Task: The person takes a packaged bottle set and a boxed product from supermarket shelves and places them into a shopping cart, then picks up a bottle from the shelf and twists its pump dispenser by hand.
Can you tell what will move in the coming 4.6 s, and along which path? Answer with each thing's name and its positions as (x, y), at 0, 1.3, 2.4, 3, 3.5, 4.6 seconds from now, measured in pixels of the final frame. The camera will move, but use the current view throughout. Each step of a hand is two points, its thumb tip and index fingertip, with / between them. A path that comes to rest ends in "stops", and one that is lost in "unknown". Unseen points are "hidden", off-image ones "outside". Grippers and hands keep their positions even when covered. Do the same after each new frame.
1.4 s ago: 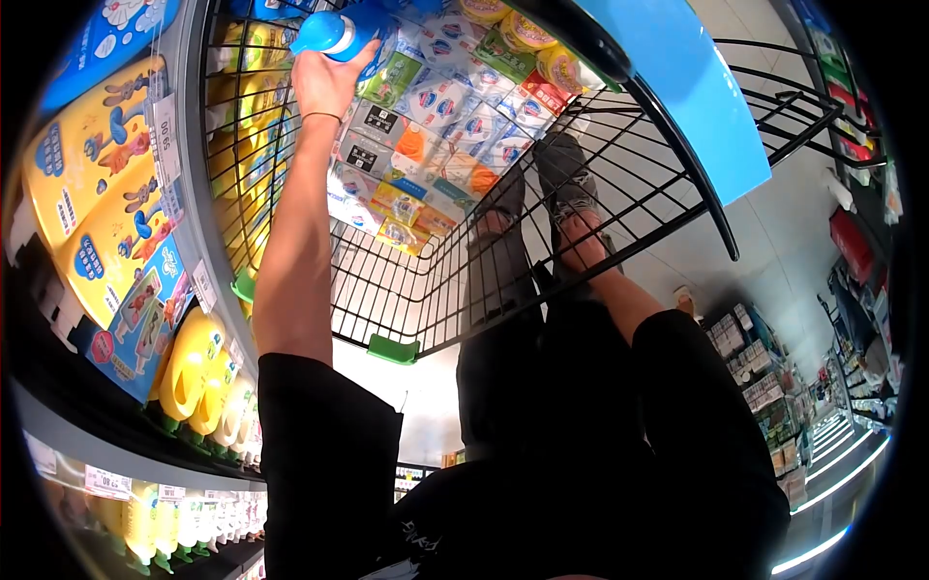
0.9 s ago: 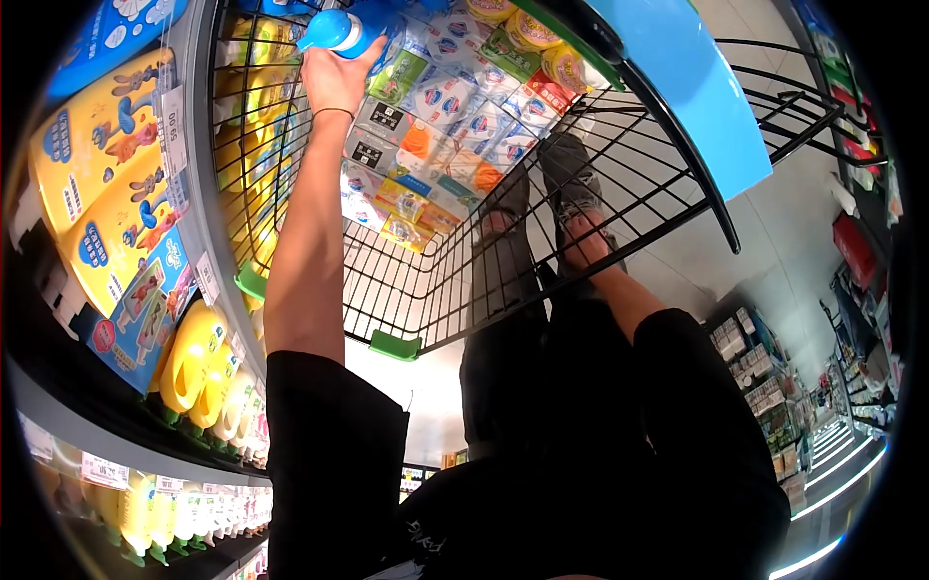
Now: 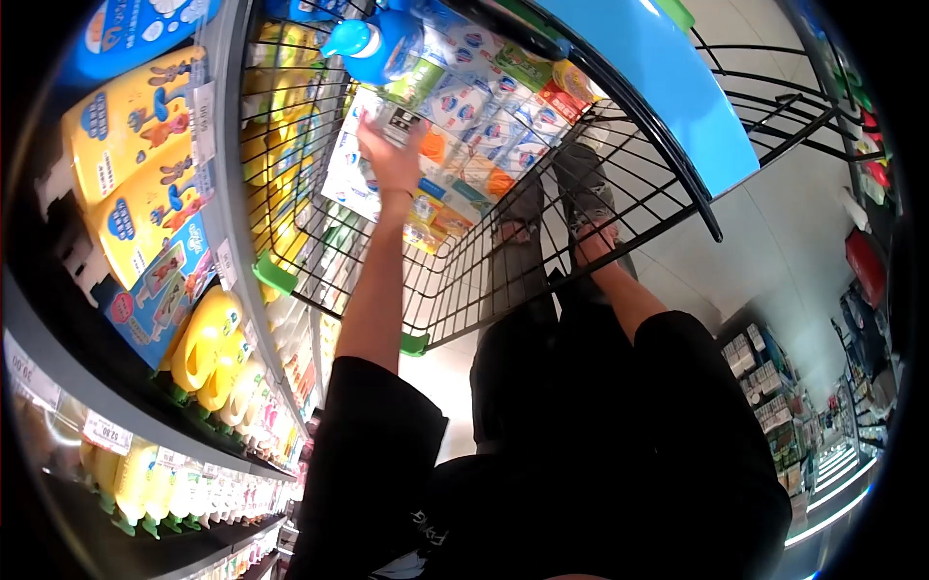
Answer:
blue Doraemon pump bottle: (136, 33) (136, 33) (144, 35) (411, 361) (467, 348) (507, 395)
left hand: (421, 125)/(368, 113) (104, 105)/(77, 111) unknown
right hand: (581, 245)/(587, 239) (571, 226)/(574, 213) (582, 236)/(585, 218) (579, 484)/(553, 438) (434, 559)/(406, 485) (475, 561)/(457, 512)

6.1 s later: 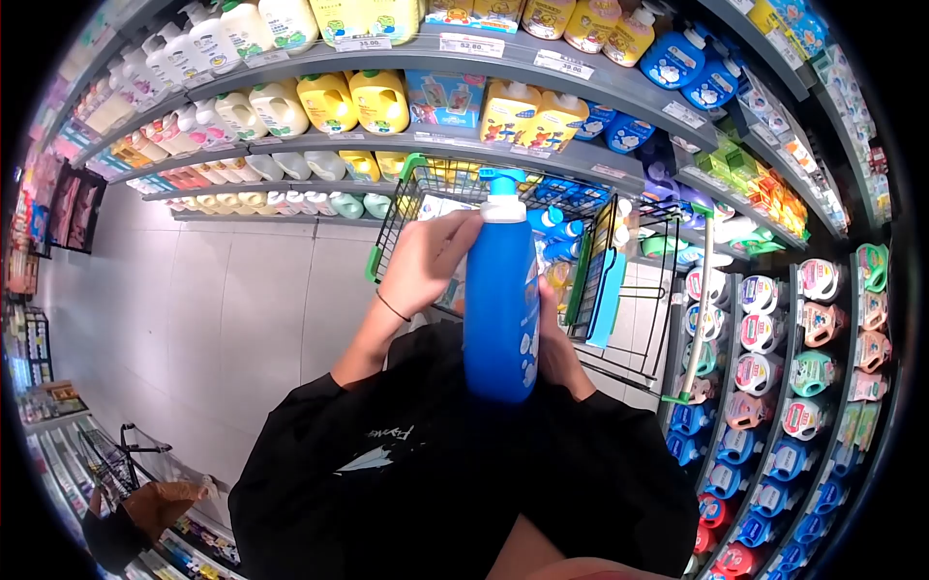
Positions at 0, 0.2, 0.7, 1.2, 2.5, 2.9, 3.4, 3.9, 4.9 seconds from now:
blue Doraemon pump bottle: (502, 294) (502, 297) (498, 301) hidden (491, 307) (492, 307) (486, 312) (486, 314) (452, 308)
left hand: (477, 223)/(476, 225) (468, 232)/(469, 217) (466, 238)/(467, 216) (466, 238)/(472, 219) (453, 244)/(469, 220) (459, 247)/(478, 218) (461, 241)/(480, 218) (454, 242)/(472, 230) (455, 231)/(489, 249)

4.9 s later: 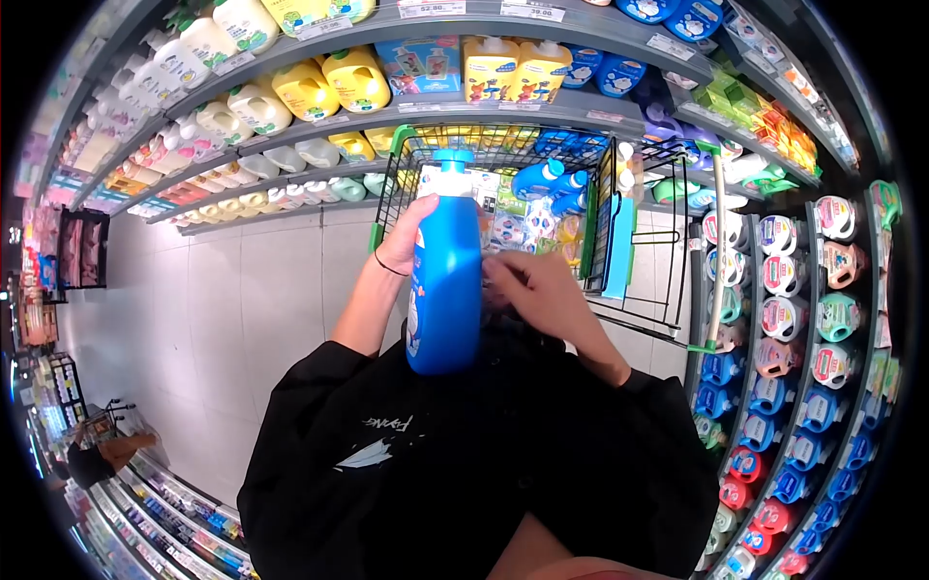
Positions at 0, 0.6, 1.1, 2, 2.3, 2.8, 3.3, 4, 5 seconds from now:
blue Doraemon pump bottle: (446, 273) (470, 283) (473, 284) (475, 294) (476, 290) (488, 277) (510, 283) (521, 282) (537, 288)
left hand: (436, 192)/(477, 206) (491, 210)/(511, 214) (498, 213)/(513, 222) (520, 237)/(510, 238) (523, 231)/(510, 232) (512, 209)/(506, 210) (539, 219)/(536, 223) (533, 254)/(533, 209) (519, 227)/(546, 223)
right hand: (492, 269)/(487, 256) (530, 222)/(531, 203) (538, 229)/(537, 209) (545, 240)/(545, 219) (545, 239)/(546, 218) (547, 213)/(538, 190) (555, 186)/(527, 180) (553, 220)/(515, 205) (559, 228)/(544, 212)

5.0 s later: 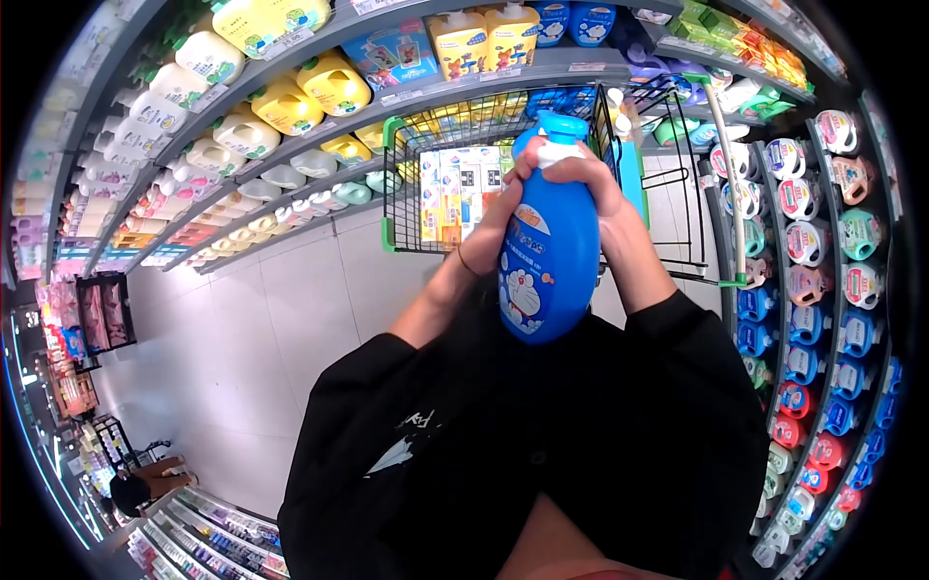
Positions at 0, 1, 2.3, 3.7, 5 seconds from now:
blue Doraemon pump bottle: (550, 244) (573, 267) (552, 287) (519, 268) (557, 245)
left hand: (518, 186)/(546, 178) (567, 227)/(588, 236) (584, 257)/(597, 335) (447, 221)/(484, 215) (519, 263)/(516, 243)
right hand: (556, 176)/(539, 164) (600, 235)/(582, 205) (590, 265)/(551, 228) (517, 234)/(502, 191) (577, 147)/(540, 160)

